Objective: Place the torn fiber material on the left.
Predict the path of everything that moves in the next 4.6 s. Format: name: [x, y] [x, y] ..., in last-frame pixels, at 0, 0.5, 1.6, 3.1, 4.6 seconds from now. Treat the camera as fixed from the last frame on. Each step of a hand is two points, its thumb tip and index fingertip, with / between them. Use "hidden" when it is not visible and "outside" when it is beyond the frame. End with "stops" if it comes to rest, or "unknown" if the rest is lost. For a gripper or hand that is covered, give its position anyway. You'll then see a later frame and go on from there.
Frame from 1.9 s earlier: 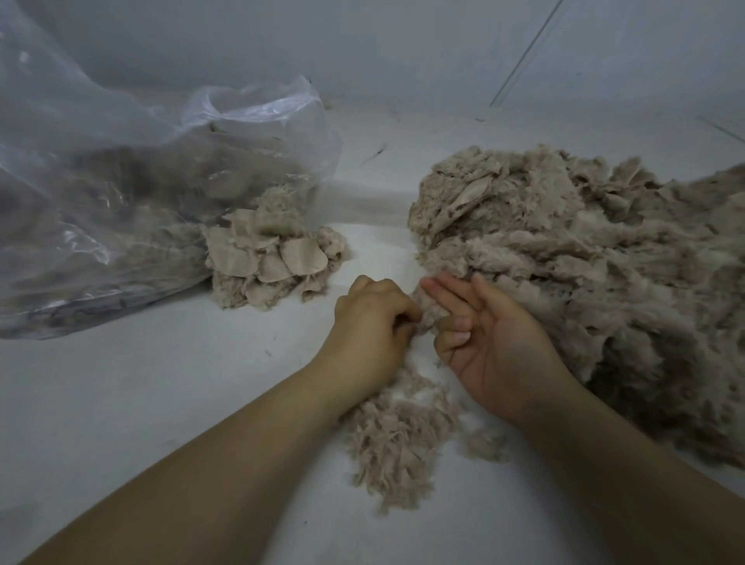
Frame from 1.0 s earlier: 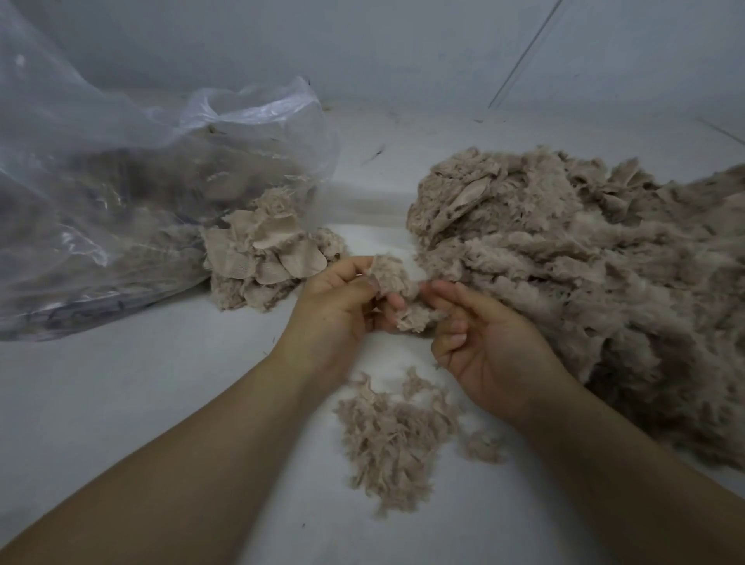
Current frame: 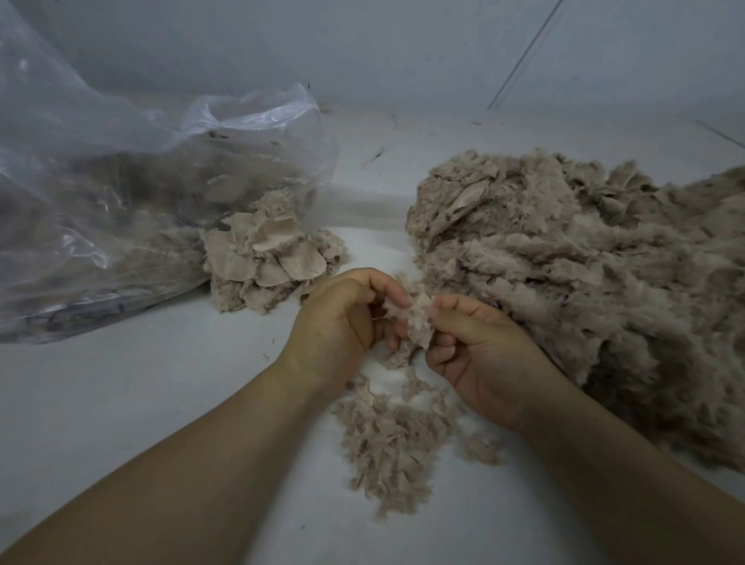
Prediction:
furry beige scrap: [413, 320] [420, 313] [323, 247] stops
left hand: [380, 293]/[407, 304] [409, 299]/[409, 294] [401, 312]/[396, 318] [404, 301]/[405, 311] [400, 282]/[407, 304]
right hand: [418, 314]/[424, 307] [422, 312]/[410, 308] [454, 288]/[423, 289] [426, 308]/[433, 307] [425, 310]/[423, 313]

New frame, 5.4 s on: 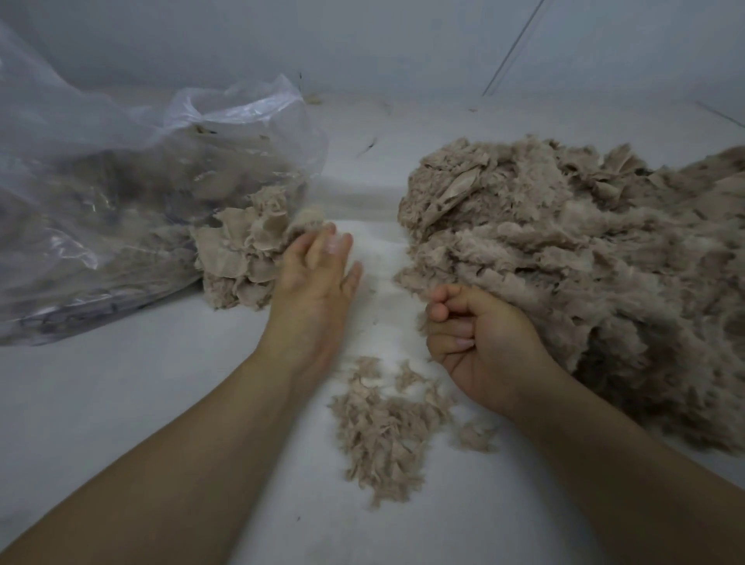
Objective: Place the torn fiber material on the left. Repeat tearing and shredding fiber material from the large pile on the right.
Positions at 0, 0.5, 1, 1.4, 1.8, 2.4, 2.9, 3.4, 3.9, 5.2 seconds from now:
small heap of beige fabric patches: [244, 249] [244, 249] [244, 249] [244, 249] [244, 249] [244, 249] [250, 250] [177, 275] [172, 314] [172, 314]
pile of fine fiber shreds: [389, 435] [389, 435] [389, 435] [389, 435] [389, 435] [389, 435] [389, 435] [389, 435] [392, 433] [428, 474]
furry beige scrap: [309, 221] [368, 232] [368, 232] [368, 232] [368, 232] [368, 232] hidden hidden hidden hidden
furry beige scrap: hidden [429, 321] [425, 312] [410, 332] [405, 301] [414, 292] [428, 285] [423, 281] [417, 283] [416, 286]
left hand: [341, 240]/[335, 233] [418, 317]/[436, 295] [410, 300]/[417, 313] [414, 336]/[421, 325] [377, 288]/[388, 296] [386, 284]/[394, 288] [364, 238]/[383, 208] [282, 297]/[286, 292] [352, 329]/[358, 315] [417, 319]/[386, 329]
right hand: [439, 306]/[437, 297] [469, 278]/[455, 282] [477, 267]/[449, 270] [440, 287]/[435, 289] [435, 294]/[411, 282] [393, 312]/[389, 286] [416, 303]/[397, 305] [420, 290]/[396, 304] [424, 285]/[392, 301] [419, 281]/[409, 298]

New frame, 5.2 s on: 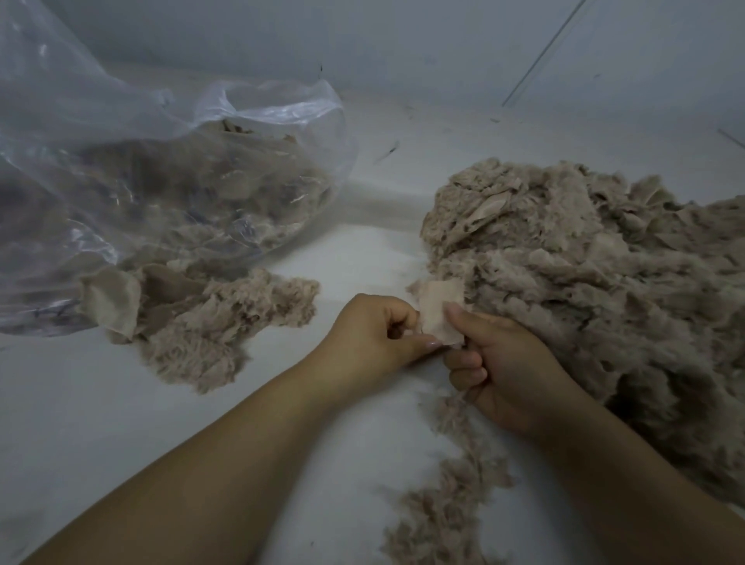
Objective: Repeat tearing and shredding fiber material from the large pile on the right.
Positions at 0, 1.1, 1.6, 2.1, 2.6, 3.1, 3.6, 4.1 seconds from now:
furry beige scrap: [440, 310] [435, 318] [432, 315] [425, 324] [428, 333] [301, 230] [299, 253] [299, 253]
furry beige scrap: hidden hidden hidden hidden hidden [427, 293] [428, 303] [430, 313]
left hand: [439, 342]/[406, 350] [430, 352]/[406, 365] [448, 342]/[398, 349] [421, 365]/[399, 369] [437, 320]/[402, 350] [326, 261]/[314, 256] [424, 319]/[438, 313] [404, 315]/[413, 311]
right hand: [444, 305]/[431, 321] [435, 310]/[435, 339] [435, 312]/[445, 341] [431, 317]/[421, 343] [424, 328]/[432, 342] [439, 311]/[421, 331] [451, 300]/[433, 290] [455, 298]/[437, 290]

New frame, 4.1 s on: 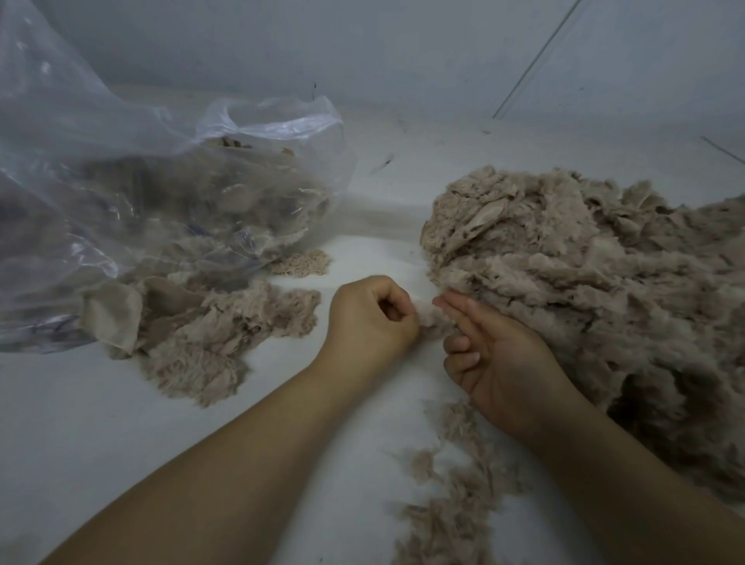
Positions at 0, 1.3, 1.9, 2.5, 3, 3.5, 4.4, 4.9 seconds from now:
furry beige scrap: [432, 319] [441, 329] [432, 318] [299, 242] [320, 263] stops
rectangular beige scrap: hidden hidden hidden hidden [464, 318] [451, 312] [452, 320] [443, 308]
left hand: [406, 322]/[415, 318] [436, 317]/[434, 322] [406, 289]/[406, 299] [318, 263]/[309, 268] [444, 325]/[463, 306] [439, 313]/[428, 313] [423, 307]/[449, 307] [426, 275]/[418, 306]
right hand: [457, 304]/[438, 297] [445, 306]/[434, 308] [431, 316]/[437, 334] [449, 308]/[434, 321] [472, 293]/[447, 293] [471, 294]/[449, 292] [463, 285]/[456, 313] [449, 312]/[446, 312]

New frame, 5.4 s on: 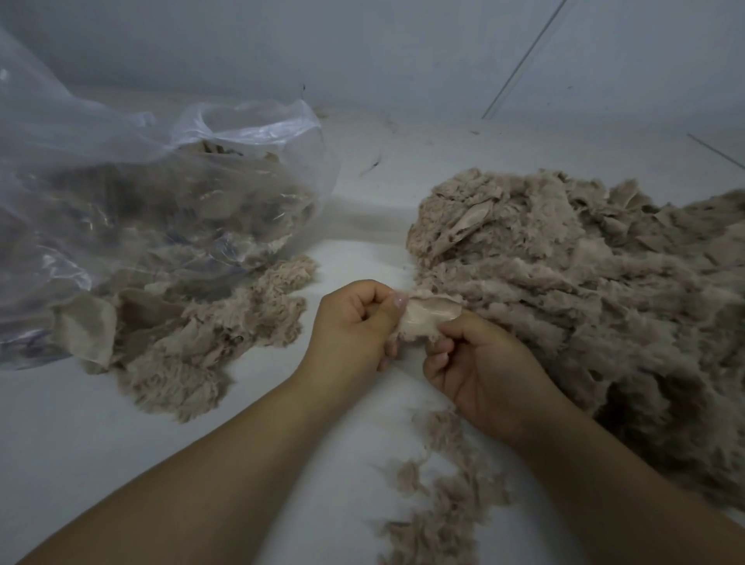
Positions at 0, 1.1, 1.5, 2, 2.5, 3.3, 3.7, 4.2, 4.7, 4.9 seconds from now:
rectangular beige scrap: [426, 317] [427, 320] [261, 275] stops
furry beige scrap: hidden hidden [421, 332] [424, 316] [384, 304] [433, 316] [437, 322] [422, 314] [422, 328] [420, 341]
left hand: [401, 293]/[404, 314] [410, 311]/[399, 336] [423, 330]/[435, 312] [411, 319]/[410, 325] [374, 288]/[367, 307] [403, 318]/[433, 285] [421, 298]/[440, 273] [395, 286]/[415, 267] [399, 276]/[415, 295] [416, 292]/[422, 308]
right hand: [430, 325]/[420, 309] [454, 296]/[429, 313] [474, 289]/[439, 317] [472, 293]/[442, 286] [463, 291]/[437, 298] [433, 313]/[423, 306] [429, 320]/[424, 319] [430, 317]/[424, 323] [429, 316]/[417, 320] [422, 319]/[401, 325]

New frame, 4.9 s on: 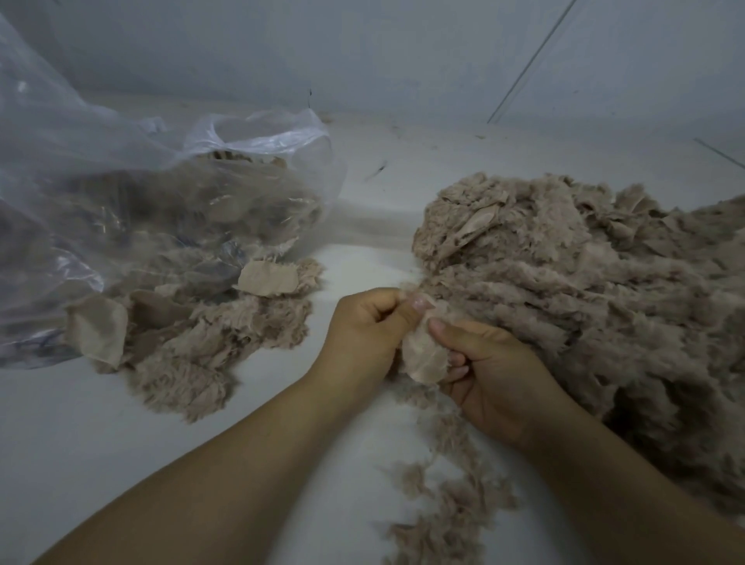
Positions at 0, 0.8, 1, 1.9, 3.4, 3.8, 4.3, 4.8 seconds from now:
furry beige scrap: [426, 344] [436, 321] [440, 330] [422, 326] [284, 311] stops
furry beige scrap: hidden hidden hidden hidden [435, 306] [427, 313] [413, 334] [434, 322]
left hand: [422, 295]/[428, 311] [444, 324]/[405, 328] [446, 348]/[430, 353] [407, 297]/[419, 324] [432, 321]/[420, 314] [401, 296]/[409, 314] [403, 296]/[416, 302] [399, 281]/[418, 297]
right hand: [428, 322]/[407, 328] [448, 309]/[438, 315] [453, 301]/[409, 320] [432, 320]/[403, 326] [430, 323]/[414, 327] [430, 319]/[437, 326] [429, 322]/[432, 330] [436, 316]/[419, 318]

